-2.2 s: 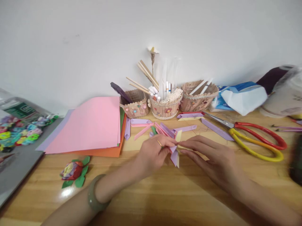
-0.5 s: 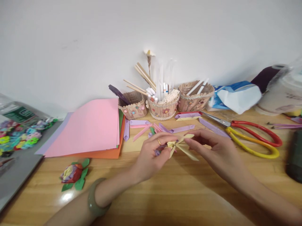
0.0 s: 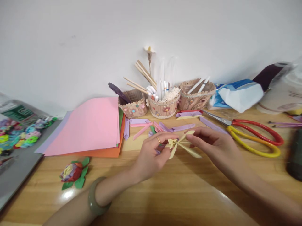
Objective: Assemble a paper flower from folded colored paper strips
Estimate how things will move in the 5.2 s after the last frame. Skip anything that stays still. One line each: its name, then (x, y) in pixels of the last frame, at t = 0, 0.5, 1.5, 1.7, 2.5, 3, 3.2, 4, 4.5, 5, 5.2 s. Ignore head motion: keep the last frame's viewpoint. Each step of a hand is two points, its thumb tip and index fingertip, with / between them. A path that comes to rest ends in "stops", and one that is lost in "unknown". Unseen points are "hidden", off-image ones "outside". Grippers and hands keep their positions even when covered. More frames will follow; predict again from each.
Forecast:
yellow and purple folded paper flower: (175, 144) (174, 143) (178, 148) (179, 152) (176, 153) (175, 155) (175, 156) (175, 155) (176, 157) (178, 162) (177, 159)
left hand: (170, 148)/(180, 140) (174, 147)/(170, 140) (180, 152)/(178, 144) (181, 155)/(180, 151) (178, 148)/(176, 144) (180, 151)/(176, 145) (181, 151)/(176, 146) (180, 150)/(176, 146) (182, 151)/(175, 150) (184, 155)/(176, 152) (181, 149)/(175, 149)
right hand: (186, 134)/(185, 140) (187, 134)/(186, 139) (183, 139)/(181, 142) (183, 141)/(182, 136) (179, 144)/(182, 145) (180, 147)/(184, 149) (179, 148)/(182, 148) (179, 147)/(181, 146) (180, 147)/(185, 149) (181, 149)/(187, 153) (181, 147)/(185, 150)

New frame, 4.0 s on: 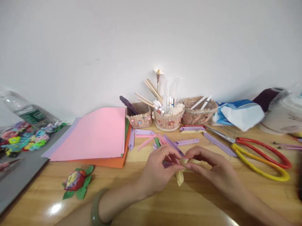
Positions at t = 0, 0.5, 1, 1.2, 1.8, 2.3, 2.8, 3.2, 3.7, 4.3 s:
yellow and purple folded paper flower: (180, 171) (181, 173) (183, 178) (182, 174) (181, 170) (180, 170) (181, 172) stops
left hand: (184, 166)/(181, 161) (187, 166)/(179, 165) (189, 172)/(180, 168) (186, 164)/(180, 164) (181, 163)/(181, 165) (181, 164)/(182, 167) (183, 164)/(180, 165) (182, 164)/(180, 164) (183, 162)/(178, 163) (178, 164)/(177, 164)
right hand: (184, 162)/(186, 162) (185, 163)/(189, 165) (186, 165)/(192, 169) (186, 163)/(190, 166) (189, 162)/(189, 163) (188, 165)/(189, 168) (189, 163)/(193, 169) (190, 164)/(190, 168) (187, 162)/(187, 162) (189, 164)/(188, 168)

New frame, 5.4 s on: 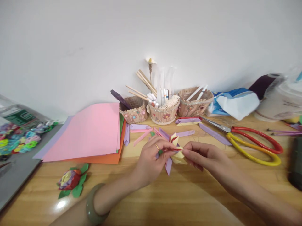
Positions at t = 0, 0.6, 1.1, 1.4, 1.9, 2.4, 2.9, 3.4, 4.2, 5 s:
yellow and purple folded paper flower: (174, 153) (170, 150) (168, 148) (168, 148) (168, 148) (175, 161) (173, 151) (174, 153) (172, 153) (174, 165)
left hand: (174, 150)/(177, 151) (167, 144)/(167, 145) (165, 141)/(165, 141) (164, 139)/(163, 139) (165, 137)/(163, 139) (176, 147)/(172, 148) (169, 141)/(167, 142) (169, 146)/(168, 147) (166, 147)/(166, 148) (177, 157)/(175, 153)
right hand: (182, 149)/(189, 162) (177, 152)/(185, 164) (176, 152)/(185, 163) (177, 153)/(184, 164) (183, 155)/(181, 159) (181, 163)/(182, 170) (183, 145)/(180, 135) (185, 154)/(179, 152) (193, 149)/(186, 146) (185, 153)/(179, 150)

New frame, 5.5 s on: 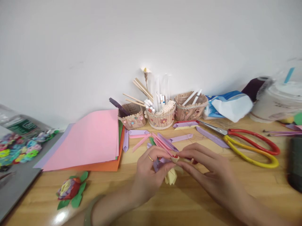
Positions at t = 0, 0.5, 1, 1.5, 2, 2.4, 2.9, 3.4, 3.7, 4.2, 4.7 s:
yellow and purple folded paper flower: (170, 169) (173, 165) (174, 165) (174, 167) (174, 167) (173, 170) (175, 180) (175, 174) (177, 174) (175, 171) (174, 169)
left hand: (174, 163)/(172, 159) (172, 164)/(174, 167) (171, 166)/(174, 173) (174, 170)/(177, 169) (175, 169)/(177, 167) (175, 168)/(174, 170) (180, 168)/(171, 162) (173, 161)/(173, 162) (175, 162)/(173, 157) (173, 162)/(171, 159) (170, 149)/(172, 147)
right hand: (181, 160)/(176, 158) (193, 171)/(178, 161) (202, 182)/(178, 173) (201, 177)/(177, 173) (199, 174)/(178, 172) (187, 164)/(180, 169) (178, 162)/(180, 166) (183, 163)/(182, 168) (181, 159)/(180, 161) stops

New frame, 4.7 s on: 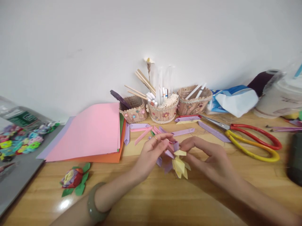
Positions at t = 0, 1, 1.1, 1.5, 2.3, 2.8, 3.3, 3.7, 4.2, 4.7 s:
yellow and purple folded paper flower: (176, 161) (174, 148) (174, 148) (170, 147) (175, 159) (173, 157) (177, 169) (178, 171) (174, 164) (176, 163)
left hand: (173, 142)/(174, 140) (166, 145)/(169, 148) (166, 145)/(169, 148) (163, 141)/(162, 141) (175, 151)/(173, 147) (173, 152)/(174, 151) (177, 160)/(172, 159) (177, 154)/(174, 151) (173, 151)/(172, 150) (177, 153)/(170, 152)
right hand: (183, 151)/(182, 155) (182, 146)/(190, 158) (183, 147)/(190, 159) (189, 144)/(198, 154) (183, 153)/(179, 149) (184, 154)/(181, 151) (180, 156)/(184, 160) (180, 153)/(183, 158) (181, 154)/(181, 159) (182, 151)/(182, 157)

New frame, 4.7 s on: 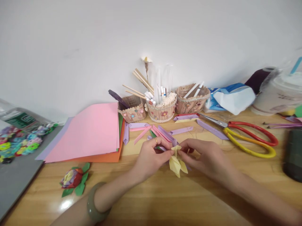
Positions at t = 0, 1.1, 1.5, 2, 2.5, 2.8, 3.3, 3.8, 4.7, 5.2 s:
yellow and purple folded paper flower: (175, 161) (176, 146) (176, 147) (174, 150) (174, 155) (172, 156) (176, 162) stops
left hand: (175, 151)/(169, 151) (170, 155)/(176, 155) (169, 151)/(175, 154) (166, 154)/(170, 159) (163, 151)/(162, 151) (164, 147)/(162, 147) (179, 156)/(175, 147) (179, 153)/(171, 147) (179, 155)/(170, 148) (179, 154)/(169, 150)
right hand: (181, 150)/(180, 155) (182, 153)/(184, 160) (184, 143)/(189, 154) (183, 143)/(188, 154) (190, 131)/(193, 140) (187, 137)/(179, 140) (178, 150)/(174, 147) (175, 150)/(176, 152) stops

